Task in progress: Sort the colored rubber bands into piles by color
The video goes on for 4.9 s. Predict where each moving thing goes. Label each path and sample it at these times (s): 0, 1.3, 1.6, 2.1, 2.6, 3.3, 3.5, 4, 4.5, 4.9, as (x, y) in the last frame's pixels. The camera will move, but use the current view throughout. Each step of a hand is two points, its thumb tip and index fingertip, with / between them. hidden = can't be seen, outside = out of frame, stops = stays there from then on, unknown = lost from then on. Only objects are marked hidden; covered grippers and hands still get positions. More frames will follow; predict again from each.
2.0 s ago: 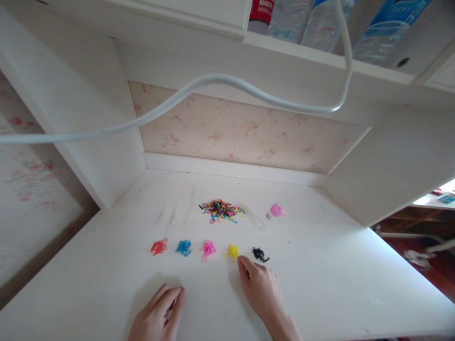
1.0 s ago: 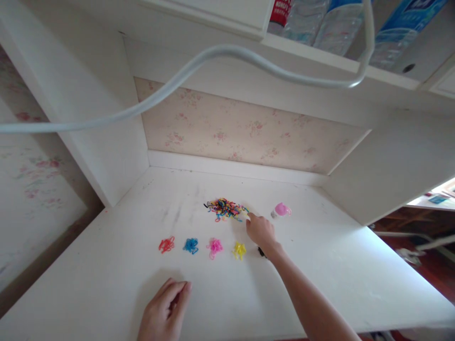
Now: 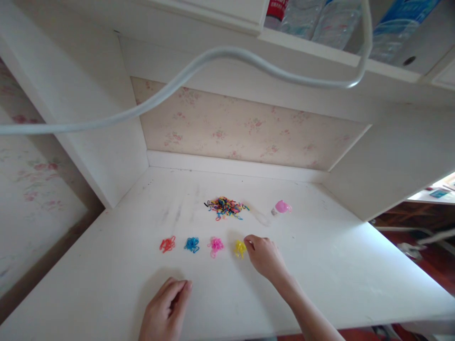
left hand: (191, 286)/(191, 300) (227, 215)/(223, 219) (226, 213)/(226, 216) (229, 211)/(227, 214) (228, 209)/(226, 213) (225, 269)/(224, 274) (201, 284)/(197, 300) (194, 286)/(194, 302) stops
right hand: (250, 241)/(246, 248) (263, 267)/(256, 268) (265, 267)/(257, 268) (264, 267)/(257, 267) (264, 267)/(256, 267) (261, 270)/(253, 271) (245, 269)/(236, 267) (243, 231)/(239, 231) (236, 218)/(237, 217) (242, 217)/(241, 222)

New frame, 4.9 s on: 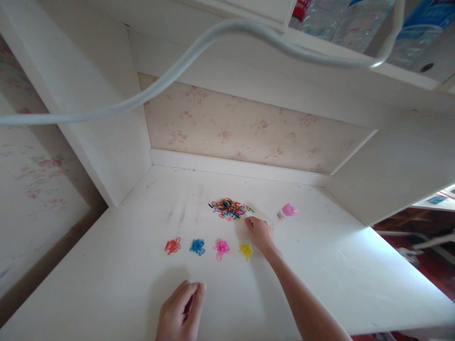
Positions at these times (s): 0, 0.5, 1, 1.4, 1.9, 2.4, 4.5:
yellow rubber band: (245, 221) (247, 218) (248, 243) (255, 247) (255, 240) (253, 243) hidden
left hand: (204, 288)/(203, 306) (204, 288)/(204, 307) (204, 287)/(203, 305) (208, 287)/(205, 307) (211, 289)/(208, 306) (213, 289)/(212, 304) (232, 218)/(229, 222)
right hand: (248, 220)/(247, 224) (251, 216)/(248, 219) (253, 243)/(248, 247) (260, 247)/(255, 251) (267, 246)/(262, 247) (258, 241)/(254, 244) unknown

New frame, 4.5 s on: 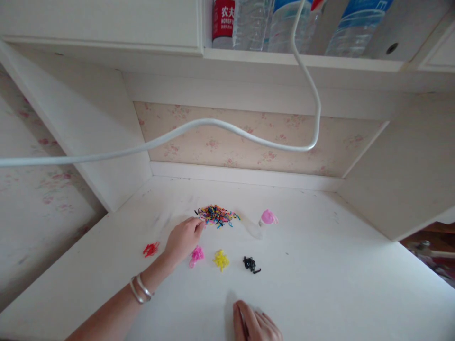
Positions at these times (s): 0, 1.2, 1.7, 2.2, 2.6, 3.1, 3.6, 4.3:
red rubber band: hidden hidden hidden (180, 220) (199, 222) (180, 224) (146, 241) hidden
left hand: (203, 223)/(203, 228) (163, 292)/(170, 289) (160, 293)/(164, 296) (159, 291)/(164, 295) (153, 285)/(160, 289) (152, 286)/(159, 291) (154, 285)/(160, 289) (148, 246)/(151, 247)

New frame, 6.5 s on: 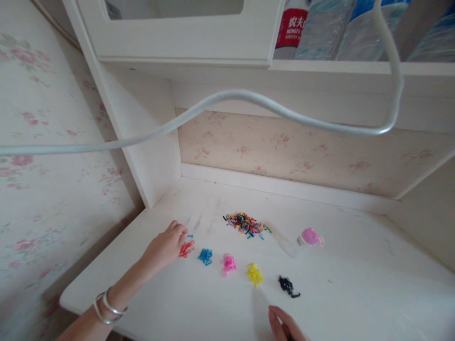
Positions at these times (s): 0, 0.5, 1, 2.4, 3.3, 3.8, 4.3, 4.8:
blue rubber band: (190, 237) (199, 250) hidden hidden hidden hidden hidden hidden
blue rubber band: hidden hidden hidden hidden (229, 222) (222, 230) (204, 252) hidden
left hand: (185, 234)/(185, 238) (196, 250)/(200, 251) (179, 292)/(186, 287) (179, 294)/(186, 289) (228, 226)/(227, 226) (219, 229)/(219, 230) (200, 255)/(202, 254) (193, 275)/(195, 273)

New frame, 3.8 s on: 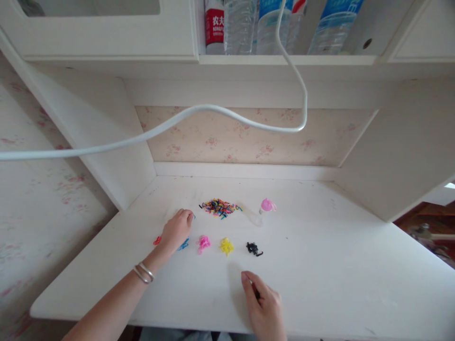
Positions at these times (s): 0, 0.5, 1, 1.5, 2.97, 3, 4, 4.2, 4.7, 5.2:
blue rubber band: (194, 216) (178, 238) hidden hidden hidden hidden hidden hidden hidden hidden
left hand: (191, 215)/(192, 217) (174, 240)/(177, 240) (166, 256)/(170, 256) (163, 255)/(167, 254) (163, 255)/(169, 255) (163, 255)/(169, 255) (163, 260)/(169, 261) (167, 258)/(172, 257) (206, 221)/(204, 221) (207, 210)/(207, 213)
right hand: (244, 277)/(239, 279) (242, 278)/(238, 278) (236, 271)/(234, 272) (230, 217)/(230, 214) (226, 221)/(225, 223) (225, 222)/(224, 223) (182, 249)/(182, 258) (226, 265)/(225, 270) (246, 266)/(244, 269) (248, 267)/(246, 268)

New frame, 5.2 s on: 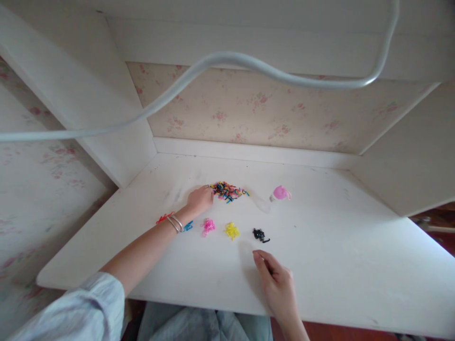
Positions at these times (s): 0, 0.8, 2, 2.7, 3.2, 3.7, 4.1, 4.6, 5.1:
red rubber band: (213, 192) (186, 199) hidden hidden hidden hidden hidden hidden hidden
red rubber band: hidden (212, 197) (208, 200) (171, 211) hidden hidden hidden hidden hidden
left hand: (212, 193)/(212, 196) (180, 200)/(181, 202) (142, 238)/(146, 236) (143, 237)/(148, 235) (144, 238)/(149, 236) (186, 214)/(189, 216) (209, 194)/(209, 193) (209, 189)/(208, 192) (205, 196)/(206, 197)
right hand: (257, 256)/(252, 255) (255, 257)/(251, 257) (208, 203)/(212, 203) (175, 210)/(180, 215) (189, 220)/(188, 227) (262, 258)/(262, 259) (257, 261)/(254, 261) stops

